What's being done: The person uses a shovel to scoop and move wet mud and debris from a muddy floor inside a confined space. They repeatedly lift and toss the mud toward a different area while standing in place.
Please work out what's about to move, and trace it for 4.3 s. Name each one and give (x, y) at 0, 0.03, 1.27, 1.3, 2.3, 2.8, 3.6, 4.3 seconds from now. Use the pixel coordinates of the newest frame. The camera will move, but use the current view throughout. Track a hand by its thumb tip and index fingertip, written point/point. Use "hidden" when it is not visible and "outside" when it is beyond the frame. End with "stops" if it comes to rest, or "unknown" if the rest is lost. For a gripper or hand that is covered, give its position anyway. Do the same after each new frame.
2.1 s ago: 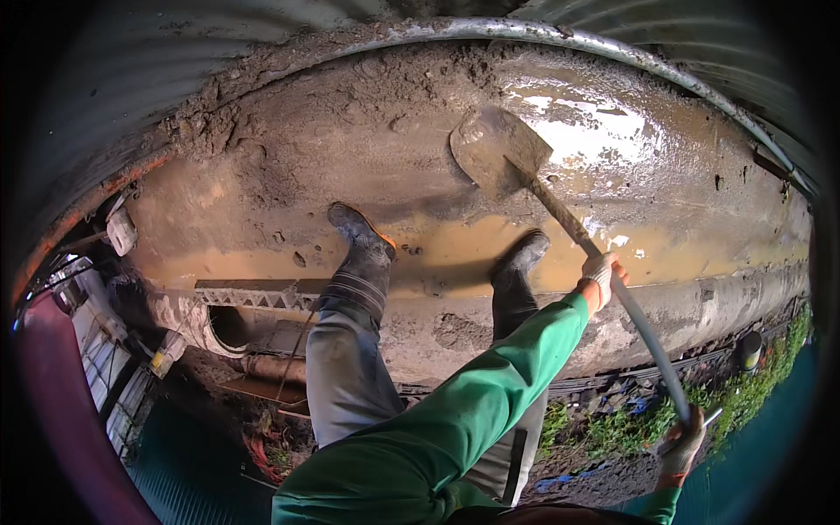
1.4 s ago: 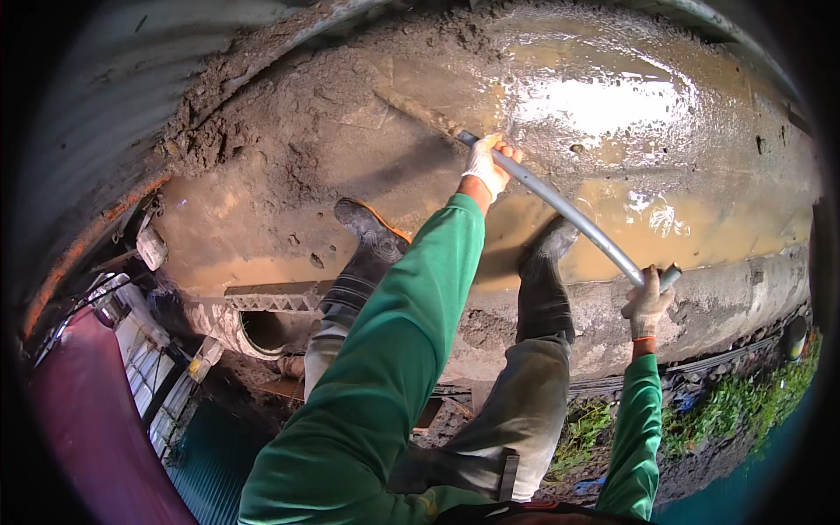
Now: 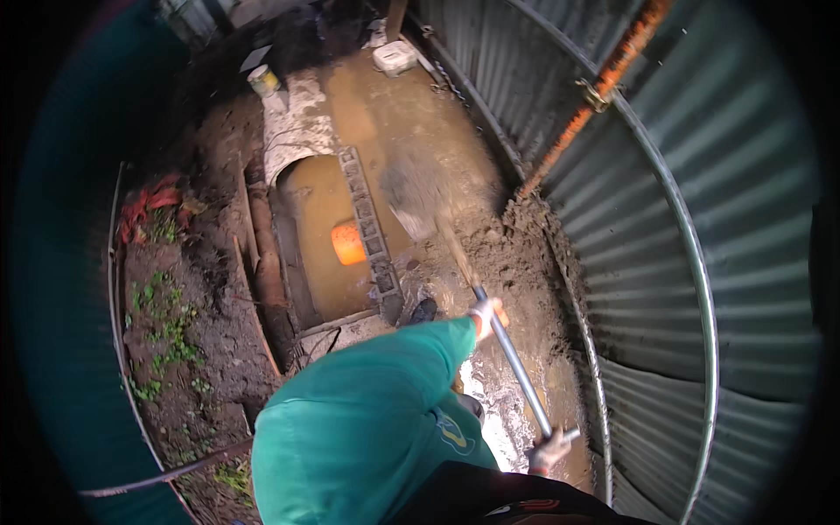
metal shovel with gray T-handle: (470, 276) (454, 254) (508, 339) (510, 344) (509, 330) (494, 350) (524, 437) (326, 195)
left hand: (499, 308)/(498, 314) (482, 272)/(481, 279) (501, 341)/(497, 344) (502, 350)/(498, 352) (509, 342)/(507, 344) (503, 339)/(499, 341) (527, 471)/(523, 472) (318, 160)/(318, 166)
right hand: (560, 434)/(557, 435) (557, 399)/(556, 400) (522, 473)/(521, 465) (521, 476)/(519, 469) (515, 431)/(508, 432) (490, 432)/(485, 435) outside (444, 276)/(447, 275)

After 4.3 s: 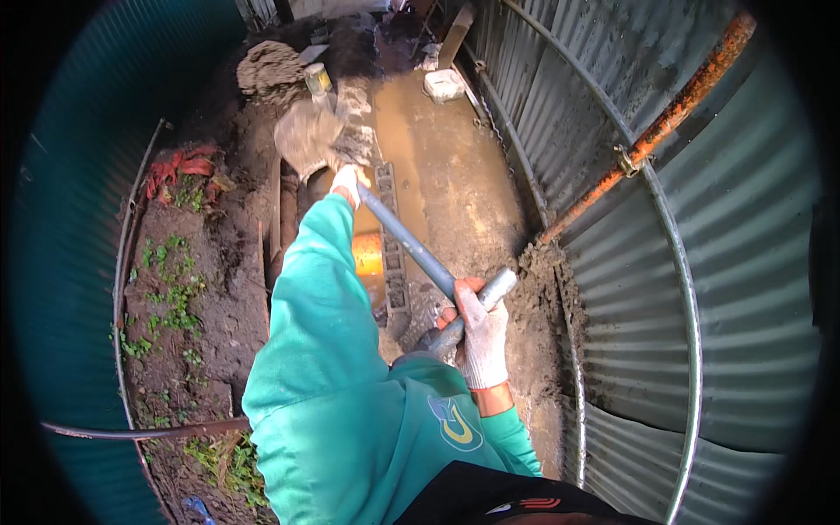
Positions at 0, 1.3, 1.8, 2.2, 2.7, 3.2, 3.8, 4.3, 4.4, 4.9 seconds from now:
metal shovel with gray T-handle: (373, 206) (491, 395) (478, 446) (485, 329) (479, 327) (481, 441) (514, 397) (368, 225) (394, 247) (519, 355)
left hand: (365, 171)/(364, 177) (484, 405)/(481, 409) (483, 464)/(480, 467) (482, 342)/(480, 344) (481, 336)/(477, 339) (483, 462)/(479, 463) (530, 416)/(528, 420) (358, 193)/(351, 198) (380, 213)/(372, 220) (516, 334)/(507, 336)
right hand: (478, 305)/(478, 304) (484, 518)/(483, 512) outside (481, 426)/(471, 425) (472, 425)/(468, 427) outside outside (443, 307)/(446, 303) (464, 331)/(470, 326) (494, 475)/(509, 467)

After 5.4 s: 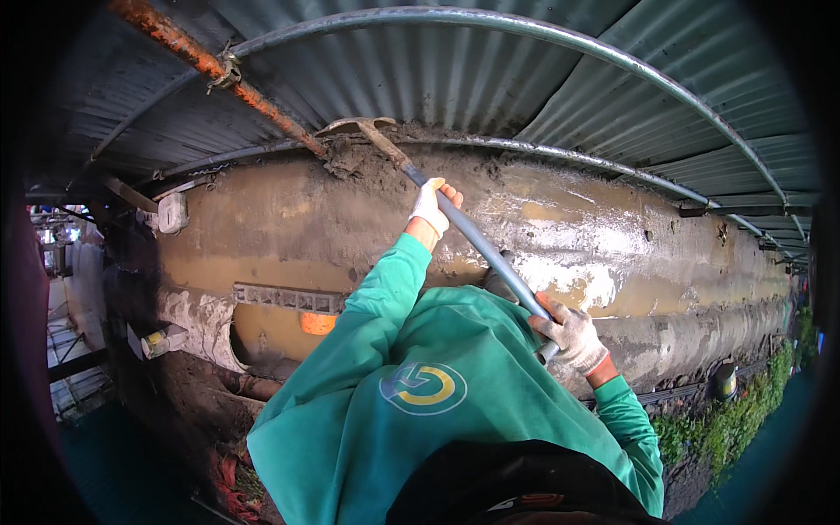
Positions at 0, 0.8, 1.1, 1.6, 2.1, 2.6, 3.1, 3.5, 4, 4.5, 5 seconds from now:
metal shovel with gray T-handle: (444, 203) (455, 188) (496, 203) (449, 202) (414, 190) (425, 221) (390, 233) (405, 215) (360, 197) (355, 209) (365, 223)
left hand: (441, 178)/(441, 188) (473, 191)/(467, 197) (517, 213)/(513, 220) (475, 210)/(470, 214) (445, 193)/(441, 197) (460, 232)/(455, 235) (381, 263)/(395, 258) (405, 262)/(403, 257) (355, 342)/(344, 342) (364, 326)/(359, 329) (354, 359)/(350, 361)
right hand: (541, 335)/(535, 322) (527, 330)/(527, 303) (540, 360)/(550, 328) (508, 362)/(505, 347) (467, 339)/(460, 327) (470, 356)/(473, 342) (395, 292)/(389, 267) (419, 216)/(415, 232) (360, 227)/(365, 234) (357, 228)/(360, 232) (366, 245)/(370, 249)

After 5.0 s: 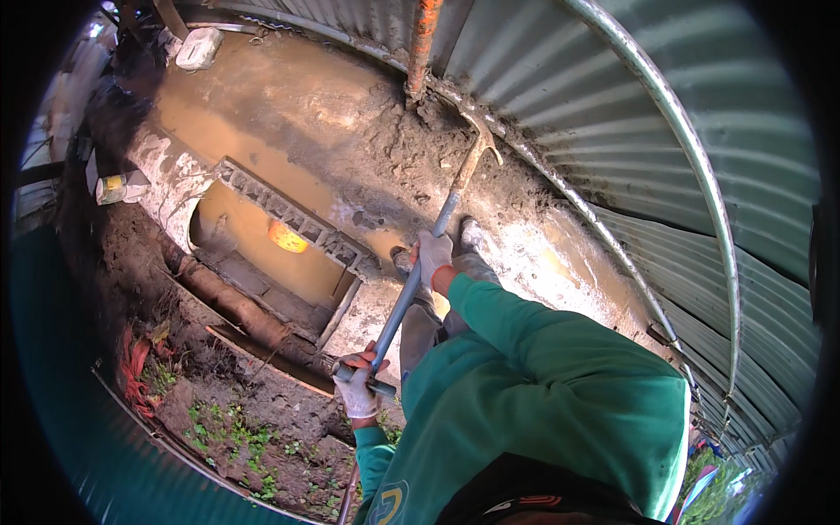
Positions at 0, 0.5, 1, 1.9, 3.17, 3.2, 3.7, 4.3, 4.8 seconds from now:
metal shovel with gray T-handle: (444, 218) (469, 169) (472, 184) (454, 237) (488, 206) (487, 209) (458, 232) (437, 200) (463, 183)
left hand: (368, 361)/(362, 361) (457, 290)/(450, 282) (479, 298)/(470, 289) (375, 346)/(373, 342) (489, 337)/(486, 331) (485, 344)/(482, 338) (407, 363)/(404, 357) (386, 321)/(390, 323) (488, 324)/(484, 319)
right hand: (422, 231)/(423, 238) (453, 188)/(453, 192) (460, 196)/(459, 203) (427, 255)/(430, 257) (484, 211)/(488, 216) (483, 216)/(486, 221) (446, 240)/(452, 237) (430, 207)/(432, 209) (468, 191)/(470, 195)

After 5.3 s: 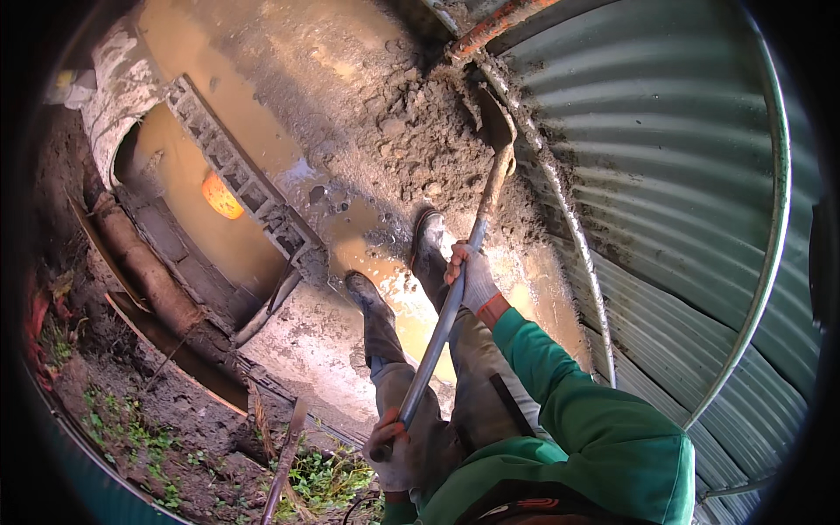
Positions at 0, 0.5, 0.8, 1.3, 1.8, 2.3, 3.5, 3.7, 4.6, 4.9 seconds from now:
metal shovel with gray T-handle: (476, 236) (498, 172) (484, 204) (475, 165) (480, 228) (483, 344) (534, 346) (539, 347) (536, 332) (546, 310)
left hand: (407, 432)/(401, 428) (503, 364)/(501, 356) (482, 406)/(478, 399) (442, 371)/(442, 370) (426, 426)/(418, 415) (447, 478)/(447, 462) (522, 350)/(519, 354) (533, 356)/(530, 361) (516, 290)/(510, 291) (535, 307)/(533, 316)
right hand: (458, 245)/(463, 255) (484, 181)/(484, 186) (470, 218)/(473, 223) (460, 180)/(463, 186) (460, 238)/(461, 243) (461, 310)/(451, 321) (565, 465)/(557, 464) (558, 466)/(550, 465) (541, 429)/(537, 427) (517, 445)/(522, 438)

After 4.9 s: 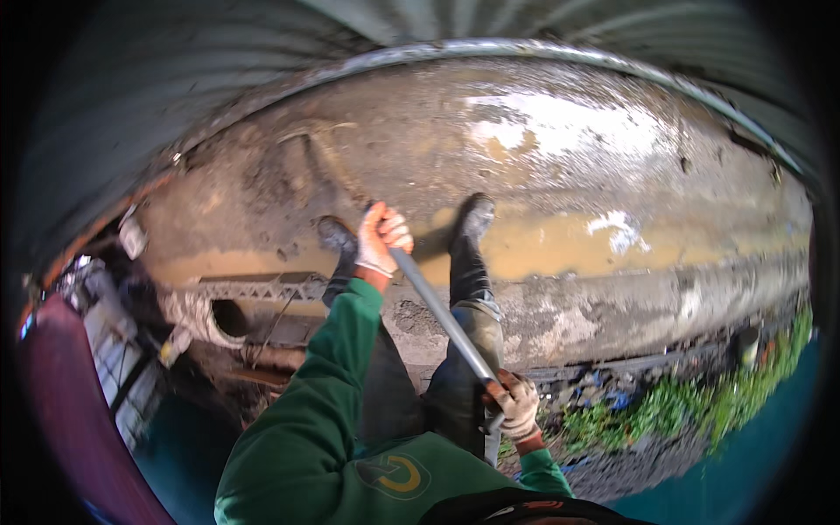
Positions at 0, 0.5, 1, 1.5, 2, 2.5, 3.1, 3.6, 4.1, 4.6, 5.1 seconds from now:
metal shovel with gray T-handle: (367, 210) (520, 221) (340, 176) (367, 191) (483, 260) (492, 242) (166, 415) (216, 335) (270, 342) (230, 353) (262, 376)
left hand: (382, 204)/(387, 217) (559, 229)/(556, 239) (361, 164)/(360, 174) (386, 179)/(384, 190) (527, 264)/(521, 276) (562, 260)/(553, 275) (169, 371)/(172, 374) (241, 278)/(242, 290) (286, 300)/(295, 317) (225, 319)/(232, 332) (246, 344)/(252, 361)
right hand: (489, 398)/(492, 387) (674, 401)/(664, 411) (484, 244)/(485, 253) (520, 264)/(519, 274) (636, 404)/(633, 411) (707, 404)/(708, 403) (156, 456)/(156, 446) (231, 480)/(245, 456) (563, 361)/(580, 344) (420, 375)/(474, 357) (456, 459)/(465, 458)

